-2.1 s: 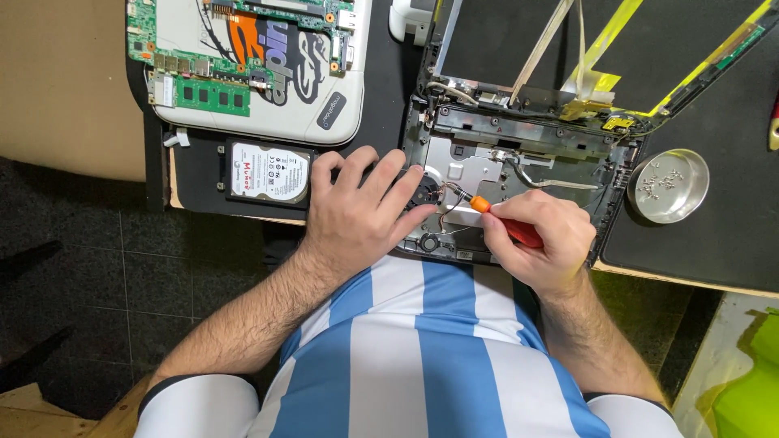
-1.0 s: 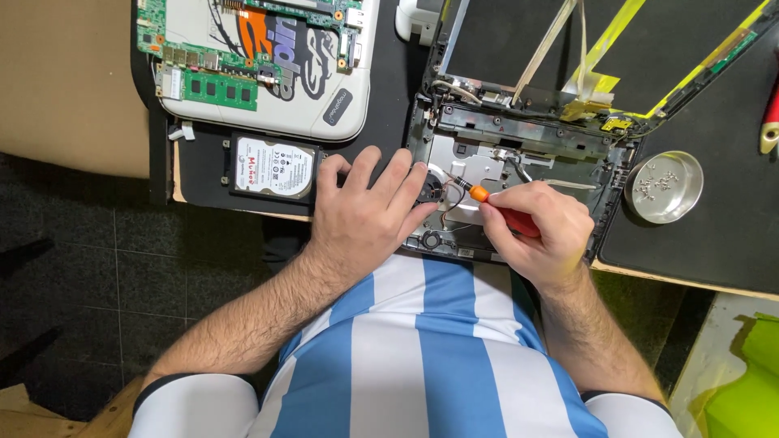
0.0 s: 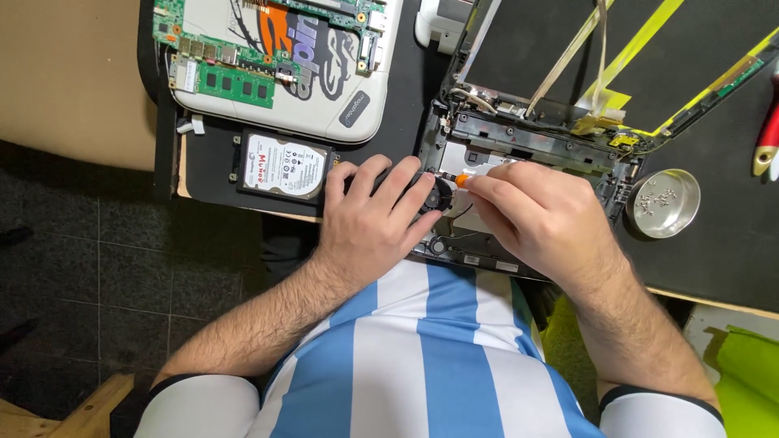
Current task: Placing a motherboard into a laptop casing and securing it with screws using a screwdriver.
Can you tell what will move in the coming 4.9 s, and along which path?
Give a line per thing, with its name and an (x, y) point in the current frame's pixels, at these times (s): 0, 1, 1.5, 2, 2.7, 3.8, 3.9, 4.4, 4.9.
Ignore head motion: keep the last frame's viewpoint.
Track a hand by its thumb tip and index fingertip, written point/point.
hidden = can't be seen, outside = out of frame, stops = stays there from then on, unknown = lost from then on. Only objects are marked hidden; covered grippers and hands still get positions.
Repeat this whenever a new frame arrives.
left hand: (434, 210)/(429, 180) (436, 203)/(422, 175) (436, 210)/(415, 181) (435, 206)/(409, 178) (433, 206)/(408, 182) (433, 208)/(419, 178) stops
right hand: (474, 185)/(469, 186) (463, 175)/(467, 185) (462, 193)/(467, 175) (445, 191)/(458, 176) (444, 193)/(462, 176) (443, 190)/(459, 175) (463, 188)/(455, 174) (469, 189)/(465, 180) (442, 179)/(466, 179)

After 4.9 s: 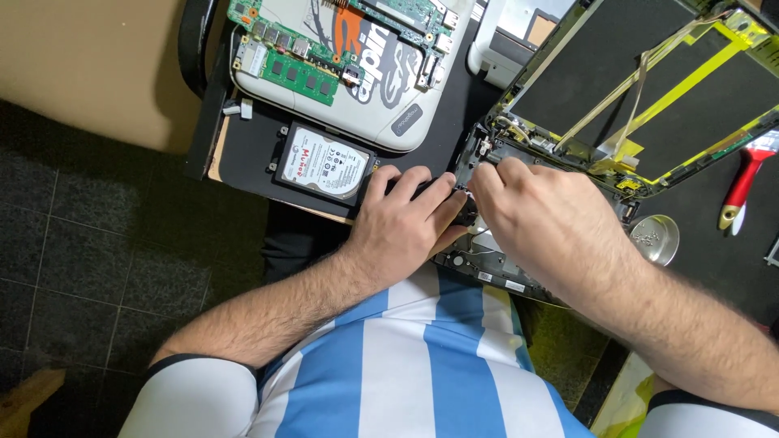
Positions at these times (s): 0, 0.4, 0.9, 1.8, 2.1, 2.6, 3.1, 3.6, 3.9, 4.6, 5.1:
right hand: (480, 196)/(503, 199) (481, 204)/(501, 191) (504, 216)/(490, 190) (493, 196)/(502, 201) (501, 199)/(504, 204) (476, 201)/(503, 194) (479, 209)/(498, 196) (482, 205)/(502, 190) (474, 202)/(506, 199) (512, 198)/(507, 208) (512, 204)/(496, 190)

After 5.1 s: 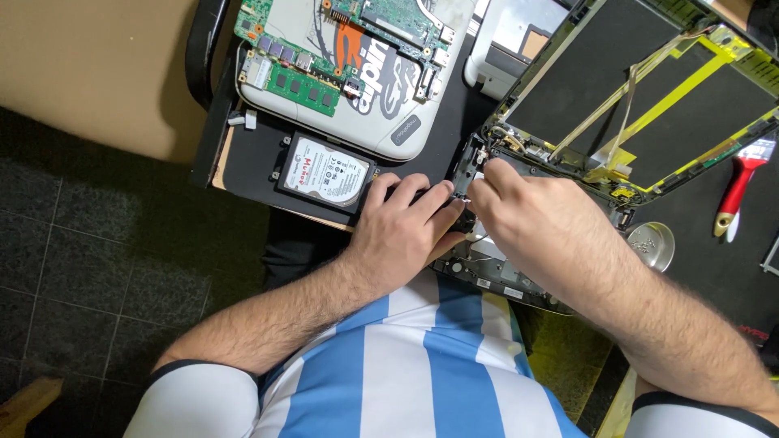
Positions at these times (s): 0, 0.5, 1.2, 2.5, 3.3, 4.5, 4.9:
red and orange screwdriver: hidden hidden hidden (624, 324) (656, 330) (662, 302) (669, 297)
left hand: (469, 227)/(455, 204) (469, 229)/(456, 203) (468, 228)/(457, 201) (443, 253)/(416, 258) (448, 271)/(432, 249) (444, 246)/(416, 252) (420, 238)/(428, 242)
right hand: (508, 212)/(492, 198) (509, 211)/(493, 203) (498, 208)/(489, 200) (562, 292)/(575, 298) (556, 306)/(613, 318) (615, 288)/(635, 278) (624, 286)/(636, 294)

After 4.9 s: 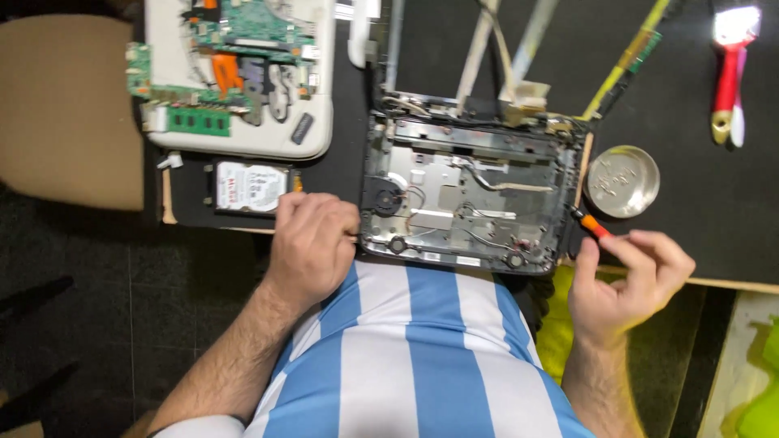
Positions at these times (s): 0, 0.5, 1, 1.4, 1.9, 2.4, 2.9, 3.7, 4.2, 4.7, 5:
green laptop motherboard: (258, 22) (258, 22) outside outside (264, 62) (424, 164) (523, 195) (503, 200) (501, 201) (499, 199) (493, 198)
left hand: (341, 229)/(351, 231) (352, 198)/(354, 208) (340, 201)/(346, 207) (336, 200)/(341, 207) (236, 189)/(257, 136) (388, 226)/(400, 192) (378, 200)/(376, 201) (413, 215)/(415, 225) (407, 212)/(431, 204) (403, 209)/(419, 214) (407, 206)/(411, 200)
right hand: (592, 231)/(607, 236) (312, 94)/(281, 50) (296, 63)/(280, 4) (288, 51)/outside (332, 155)/(327, 99) (442, 231)/(456, 201) (525, 269)/(558, 242) (507, 264)/(530, 247) (508, 264)/(531, 244) (507, 263)/(529, 245) (502, 262)/(522, 243)

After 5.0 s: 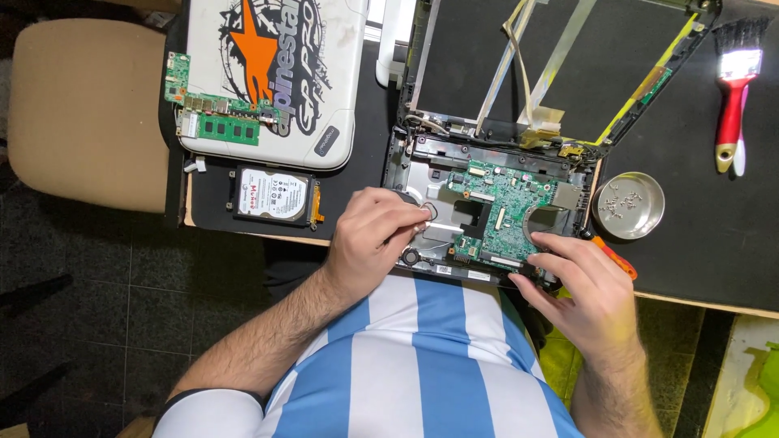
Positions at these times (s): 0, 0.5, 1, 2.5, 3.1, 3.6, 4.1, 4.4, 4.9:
green laptop motherboard: (505, 214) (490, 209) (471, 202) (462, 213) (455, 240) (445, 220) (449, 216) (455, 218) (480, 212)
left hand: (421, 218)/(426, 213) (410, 218)/(413, 210) (411, 227)/(418, 220) (449, 274)/(450, 226) (430, 258)/(432, 227) (421, 237)/(417, 207) (431, 235)/(423, 205) (433, 238)/(430, 207) (441, 250)/(457, 207)
right hand: (511, 277)/(532, 259) (503, 262)/(520, 252) (489, 249)/(496, 239) (518, 228)/(530, 207) (496, 257)/(540, 186) (486, 276)/(494, 255) (482, 266)/(482, 244) (479, 267)/(475, 244) (512, 265)/(492, 246)

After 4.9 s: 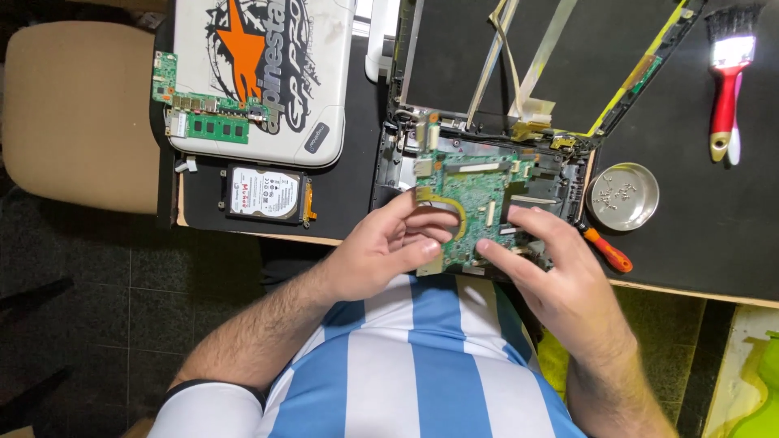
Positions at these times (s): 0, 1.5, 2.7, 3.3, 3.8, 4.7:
green laptop motherboard: (472, 207) (484, 212) (449, 190) (433, 198) stops
left hand: (433, 246)/(450, 202) (405, 224)/(407, 224) (404, 230)/(405, 232) (408, 232)/(408, 234) (412, 235)/(412, 235) (401, 227)/(404, 231)
right hand: (506, 259)/(484, 241) (521, 265)/(523, 248) (491, 240)/(491, 216) (462, 250)/(460, 225) stops

